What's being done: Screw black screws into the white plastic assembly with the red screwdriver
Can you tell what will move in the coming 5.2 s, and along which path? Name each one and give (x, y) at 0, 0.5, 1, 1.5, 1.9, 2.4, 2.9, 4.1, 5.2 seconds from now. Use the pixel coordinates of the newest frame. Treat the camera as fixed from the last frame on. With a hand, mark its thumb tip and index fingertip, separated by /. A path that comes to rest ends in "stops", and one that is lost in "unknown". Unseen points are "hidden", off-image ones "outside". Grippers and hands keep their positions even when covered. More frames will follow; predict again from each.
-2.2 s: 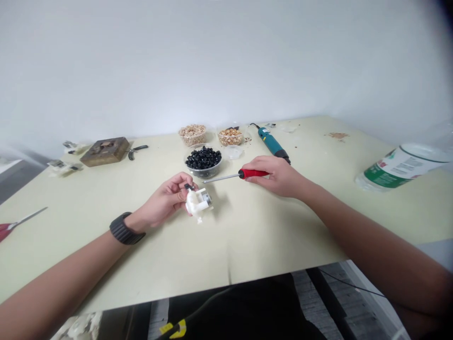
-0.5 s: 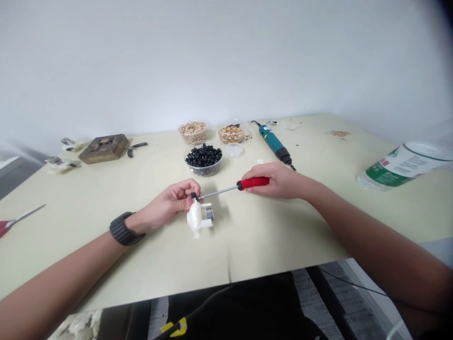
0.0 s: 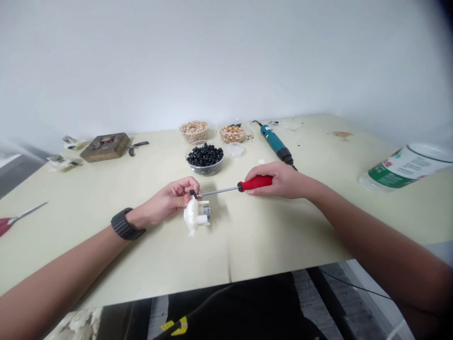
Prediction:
red-handled screwdriver: (245, 186) (246, 188) (246, 188) (247, 192) (246, 190) (247, 193) (249, 196) (246, 175) (249, 186)
white plastic assembly: (196, 213) (196, 214) (194, 217) (197, 216) (197, 214) (198, 218) (201, 220) (211, 208) (210, 213)
right hand: (250, 194)/(248, 187) (252, 197)/(254, 187) (252, 194)/(248, 189) (251, 200)/(253, 190) (249, 197)/(251, 190) (249, 201)/(252, 200) (253, 202)/(254, 203) (246, 187)/(247, 184) (252, 195)/(247, 189)

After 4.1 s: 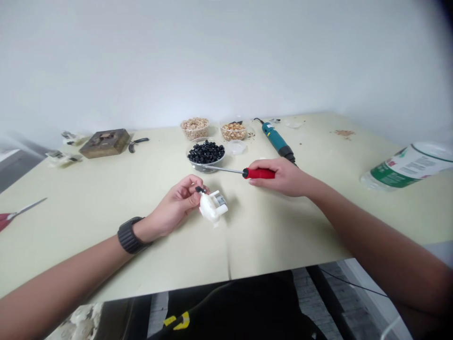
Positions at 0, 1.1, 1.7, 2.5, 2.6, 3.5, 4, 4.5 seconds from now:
red-handled screwdriver: (248, 173) (250, 183) (248, 188) (247, 186) (247, 188) (245, 183) (245, 181) (247, 176)
white plastic assembly: (212, 206) (211, 211) (200, 208) (201, 214) stops
right hand: (248, 185)/(248, 182) (253, 192)/(248, 187) (253, 195)/(246, 192) (251, 190)/(244, 187) (253, 194)/(245, 192) (250, 189)/(244, 184) (250, 185)/(245, 181) (252, 171)/(249, 176)

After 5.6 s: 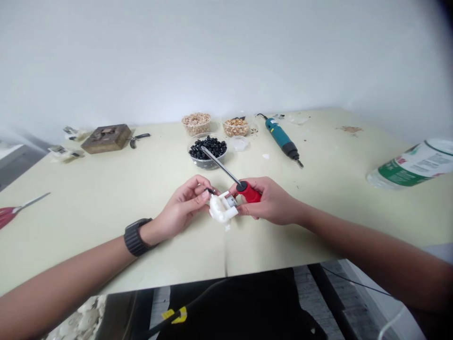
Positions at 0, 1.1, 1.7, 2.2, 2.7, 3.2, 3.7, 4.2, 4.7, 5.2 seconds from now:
red-handled screwdriver: (241, 186) (243, 186) (244, 186) (245, 186) (245, 183) (246, 172) (254, 167) (247, 170) (246, 174) (243, 179)
white plastic assembly: (222, 208) (226, 209) (227, 210) (227, 211) (227, 207) (225, 192) (231, 185) (227, 188) (227, 190) (225, 196)
left hand: (210, 192)/(210, 190) (213, 201)/(211, 196) (208, 194)/(211, 196) (209, 196)/(212, 197) (216, 207)/(210, 193) (217, 186)/(212, 178) (224, 176)/(219, 171) (219, 180)/(215, 173) (220, 183)/(214, 176) (218, 188)/(215, 180)
right hand: (231, 216)/(230, 200) (232, 210)/(225, 197) (232, 212)/(227, 198) (233, 212)/(226, 198) (232, 210)/(226, 196) (231, 194)/(227, 184) (237, 184)/(234, 176) (230, 191)/(231, 180) (231, 194)/(230, 183) (231, 199)/(228, 188)

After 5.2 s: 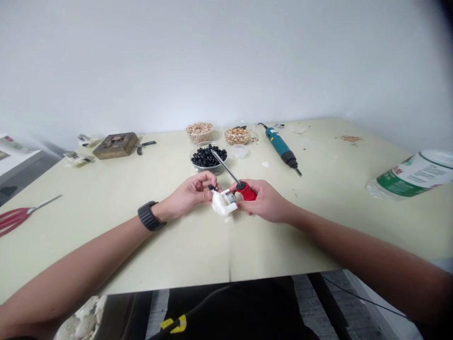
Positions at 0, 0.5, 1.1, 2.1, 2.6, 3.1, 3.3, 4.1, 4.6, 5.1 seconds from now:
red-handled screwdriver: (241, 186) (249, 171) (252, 171) (255, 178) (256, 181) (257, 186) (257, 188) (256, 186) (256, 183) (258, 178)
white plastic assembly: (224, 202) (213, 198) (212, 199) (215, 207) (214, 208) (213, 213) (212, 214) (212, 209) (212, 201) (209, 193)
left hand: (217, 195)/(214, 186) (207, 189)/(208, 181) (208, 189)/(209, 182) (214, 197)/(212, 189) (213, 198)/(211, 191) (212, 202)/(211, 194) (212, 202)/(211, 195) (211, 198)/(211, 191) (209, 188)/(207, 188) (208, 185)/(202, 187)
right hand: (229, 205)/(227, 195) (252, 178)/(250, 174) (255, 173)/(250, 172) (260, 182)/(258, 176) (260, 186)/(256, 183) (260, 193)/(264, 187) (260, 195)/(263, 188) (259, 195)/(262, 188) (259, 192)/(261, 185) (260, 188)/(261, 181)

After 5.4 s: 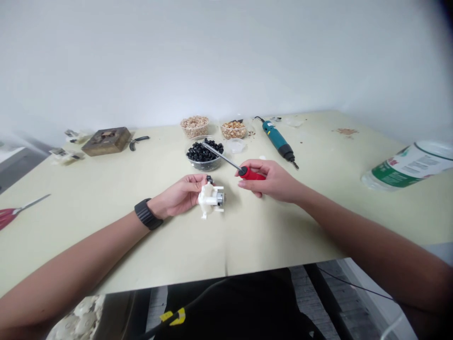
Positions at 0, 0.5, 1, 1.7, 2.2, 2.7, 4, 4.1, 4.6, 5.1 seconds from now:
white plastic assembly: (210, 197) (217, 193) (221, 192) (207, 186) stops
left hand: (209, 189)/(206, 188) (215, 188)/(210, 187) (211, 178)/(218, 180) (220, 186)/(214, 179) (216, 181)/(212, 179) (216, 181)/(211, 181) (211, 184)/(208, 181) (212, 185)/(208, 182) (213, 187)/(209, 181) (212, 189)/(209, 180)
right hand: (237, 188)/(238, 179) (229, 198)/(227, 183) (228, 201)/(228, 187) (245, 178)/(251, 176) (252, 176)/(254, 178) (253, 178)/(255, 181) (251, 175)/(248, 173) (252, 173)/(249, 172) (250, 181)/(250, 181) (255, 176)/(253, 176)

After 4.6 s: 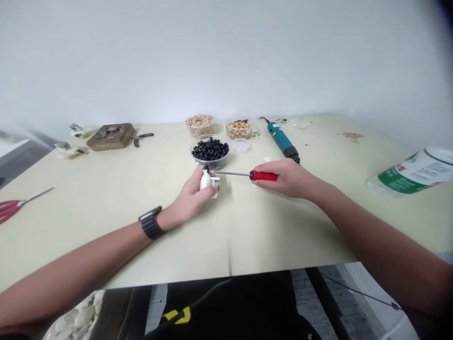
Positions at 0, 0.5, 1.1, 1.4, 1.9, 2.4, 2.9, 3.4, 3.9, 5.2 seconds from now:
left hand: (219, 186)/(215, 180) (218, 188)/(214, 179) (218, 190)/(214, 178) (215, 186)/(213, 177) (216, 189)/(214, 178) (216, 194)/(215, 177) (214, 186)/(212, 176) (215, 187)/(211, 173) (211, 179)/(208, 172) (216, 185)/(213, 177)
right hand: (255, 181)/(255, 181) (260, 176)/(259, 176) (259, 180)/(258, 182) (259, 179)/(259, 175) (257, 184)/(259, 180) (259, 188)/(264, 191) (257, 178)/(253, 176) (254, 187)/(256, 179) (251, 179)/(249, 173) (260, 177)/(255, 175)

